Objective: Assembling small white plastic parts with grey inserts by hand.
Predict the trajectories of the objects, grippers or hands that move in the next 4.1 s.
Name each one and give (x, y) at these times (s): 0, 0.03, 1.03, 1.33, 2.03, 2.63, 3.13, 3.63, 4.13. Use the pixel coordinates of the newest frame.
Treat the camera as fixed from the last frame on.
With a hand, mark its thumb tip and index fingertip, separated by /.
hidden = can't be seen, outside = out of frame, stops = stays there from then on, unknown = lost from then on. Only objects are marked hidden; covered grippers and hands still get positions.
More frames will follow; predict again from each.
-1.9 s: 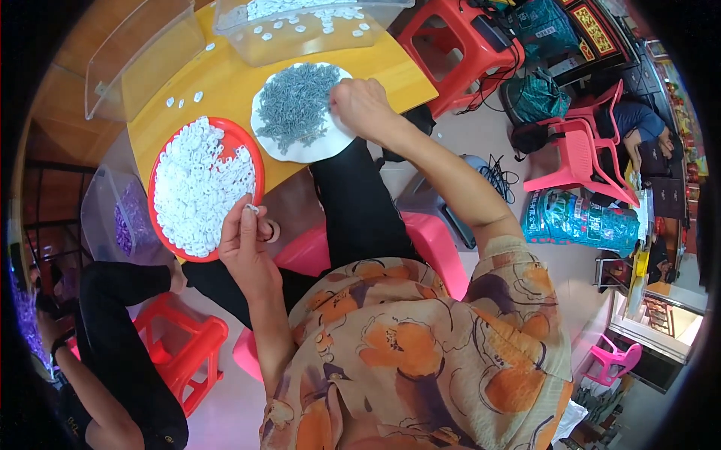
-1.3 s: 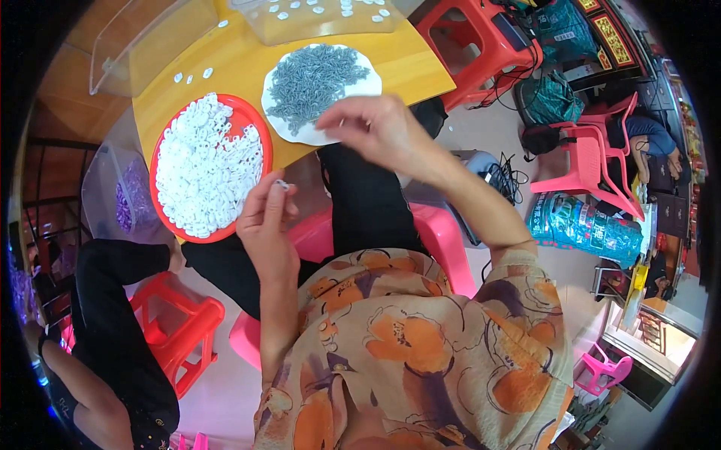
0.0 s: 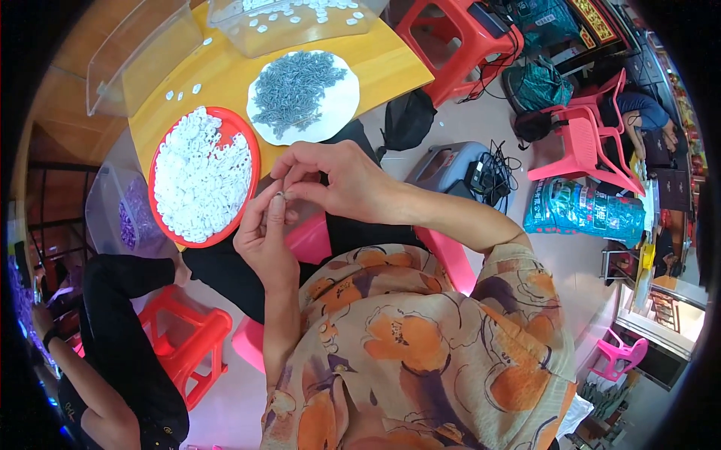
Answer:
small white plastic part: (281, 195) (281, 195) (255, 201) (238, 207) (230, 208) (219, 216) (244, 252) (254, 268) (258, 270)
small white plastic cap: hidden hidden hidden hidden (222, 130) (213, 182) (232, 211) (260, 250) (258, 262)
left hand: (281, 199)/(278, 184) (280, 200)/(277, 184) (252, 207)/(252, 198) (238, 212)/(236, 205) (229, 213)/(228, 204) (217, 222)/(218, 212) (237, 259)/(235, 244) (250, 276)/(245, 262) (255, 275)/(248, 264)
right hand: (298, 192)/(288, 171) (298, 191)/(289, 171) (263, 187)/(263, 181) (216, 112)/(218, 101) (231, 126)/(230, 121) (221, 179)/(212, 177) (257, 241)/(244, 238) (275, 255)/(262, 240) (273, 263)/(257, 247)

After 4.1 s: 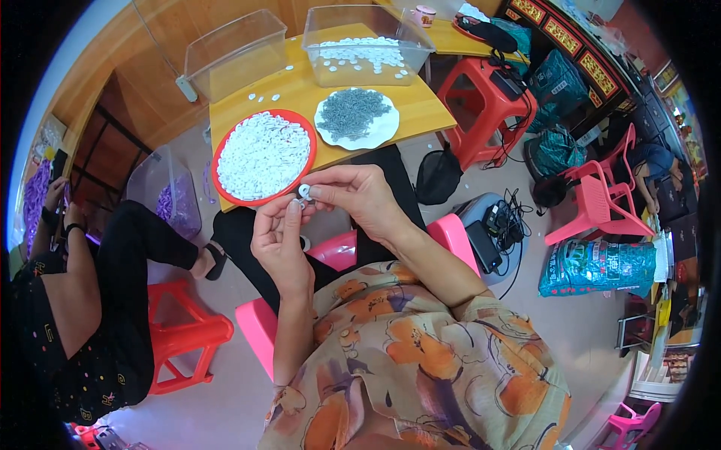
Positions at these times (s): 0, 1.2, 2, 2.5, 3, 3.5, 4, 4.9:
small white plastic cap: (305, 191) (298, 200) (303, 208) (304, 205) (302, 210) (297, 205) (307, 197) hidden
left hand: (297, 205)/(294, 196) (299, 207)/(295, 203) (306, 217)/(312, 193) (302, 211)/(306, 187) (291, 215)/(308, 192) (282, 210)/(301, 187) (307, 202)/(313, 182) (277, 199)/(280, 188)
right hand: (317, 192)/(308, 181) (315, 200)/(308, 192) (318, 209)/(329, 193) (317, 203)/(320, 217) (311, 224)/(325, 215) (311, 215)/(317, 207) (321, 200)/(319, 209) (305, 123)/(304, 123)

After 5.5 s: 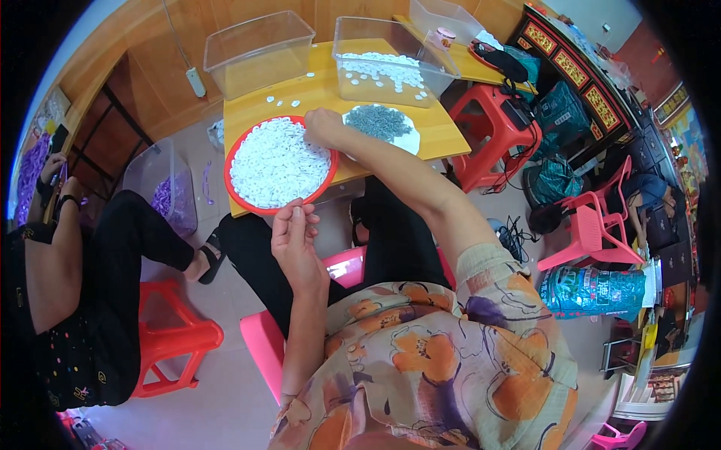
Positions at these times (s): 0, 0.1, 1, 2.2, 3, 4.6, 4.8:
tiny grey insert: hidden hidden hidden hidden hidden (348, 188) (341, 201)
left hand: (299, 210)/(302, 201) (298, 210)/(302, 200) (299, 210)/(301, 199) (319, 206)/(321, 197) (315, 207)/(321, 196) (326, 209)/(324, 195) (327, 211)/(324, 196)
right hand: (313, 131)/(314, 125) (311, 130)/(312, 124) (306, 127)/(309, 122) (330, 212)/(331, 212) (399, 136)/(402, 134) (367, 187)/(358, 182) (359, 202)/(349, 194)

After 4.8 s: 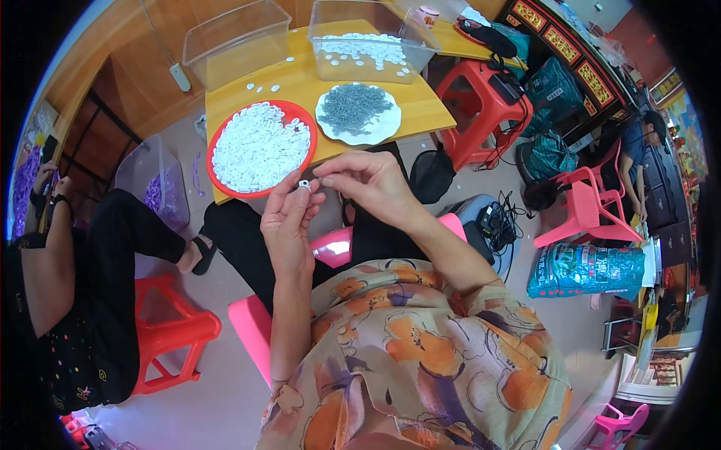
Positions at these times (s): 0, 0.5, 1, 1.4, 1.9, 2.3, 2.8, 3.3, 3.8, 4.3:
small white plastic part: (304, 184) (313, 188) (310, 187) (312, 187) (312, 187) (312, 186) (316, 188) (323, 189) (321, 191) (304, 185)
tiny grey insert: (317, 179) (320, 184) (318, 186) (317, 188) (317, 187) (317, 187) (322, 187) (328, 187) (325, 193) hidden
left hand: (304, 190)/(302, 175) (311, 192)/(309, 183) (309, 191)/(308, 183) (310, 190)/(309, 183) (309, 190)/(309, 183) (309, 190)/(310, 183) (316, 192)/(313, 185) (325, 193)/(322, 187) (321, 196)/(318, 190) (307, 191)/(306, 184)
right hand: (334, 178)/(324, 171) (334, 185)/(328, 175) (329, 189)/(325, 180) (328, 191)/(324, 181) (327, 192)/(323, 181) (329, 191)/(325, 181) (331, 190)/(329, 175) (338, 190)/(332, 171) (335, 197)/(338, 179) (323, 174)/(317, 160)

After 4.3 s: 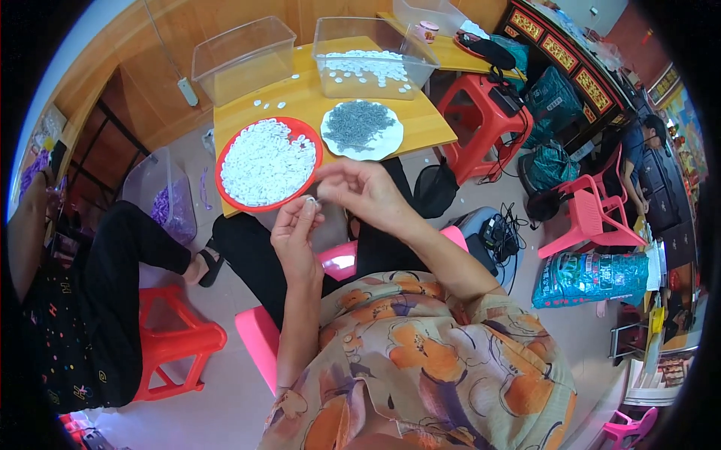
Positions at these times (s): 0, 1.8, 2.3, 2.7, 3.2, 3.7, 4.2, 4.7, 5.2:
small white plastic part: (310, 199) (330, 215) (306, 205) (306, 204) (308, 205) (311, 206) (311, 203) (316, 204) (316, 214)
small white plastic cap: hidden (327, 191) (321, 195) (321, 197) (320, 197) (315, 200) (314, 196) (321, 197) (319, 207)
left hand: (312, 205)/(311, 198) (332, 220)/(326, 209) (304, 211)/(303, 201) (305, 210)/(301, 202) (308, 209)/(305, 203) (310, 209)/(307, 203) (306, 207)/(303, 200) (313, 207)/(309, 203) (320, 216)/(326, 188)
right hand: (328, 189)/(322, 176) (342, 193)/(334, 175) (331, 193)/(322, 181) (329, 196)/(318, 185) (329, 196)/(318, 184) (326, 200)/(317, 190) (330, 198)/(322, 180) (336, 199)/(334, 178) (335, 208)/(341, 180)

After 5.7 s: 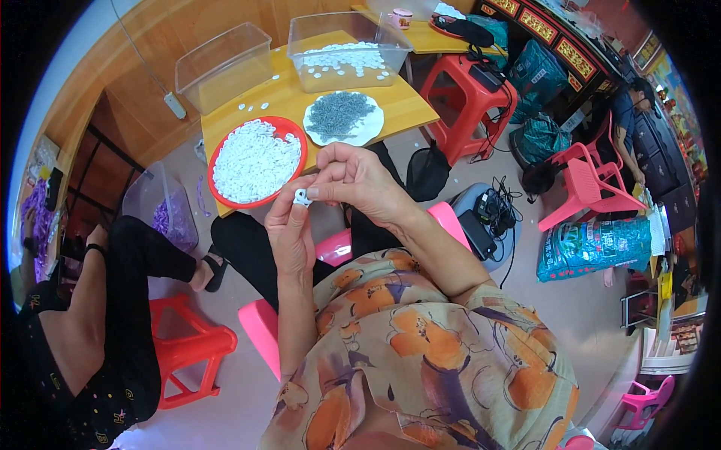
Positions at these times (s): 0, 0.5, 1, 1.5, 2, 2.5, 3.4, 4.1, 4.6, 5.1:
small white plastic part: (301, 201) (293, 194) (291, 197) (299, 216) (301, 211) (301, 194) hidden hidden hidden hidden
small white plastic cap: (302, 195) (294, 189) (293, 193) (301, 209) (301, 208) (300, 190) hidden hidden hidden hidden
left hand: (301, 204)/(304, 178) (299, 196)/(294, 179) (297, 201)/(295, 184) (290, 223)/(301, 188) (294, 209)/(307, 187) (296, 196)/(304, 175) (271, 194)/(277, 183) (266, 194)/(274, 185) stops
right hand: (316, 193)/(323, 172) (307, 193)/(310, 192) (305, 199)/(304, 201) (313, 223)/(312, 202) (310, 218)/(313, 203) (316, 187)/(324, 213) (317, 77)/(315, 90) (298, 131)/(298, 129) (288, 128)/(289, 128) (288, 125)/(290, 124)

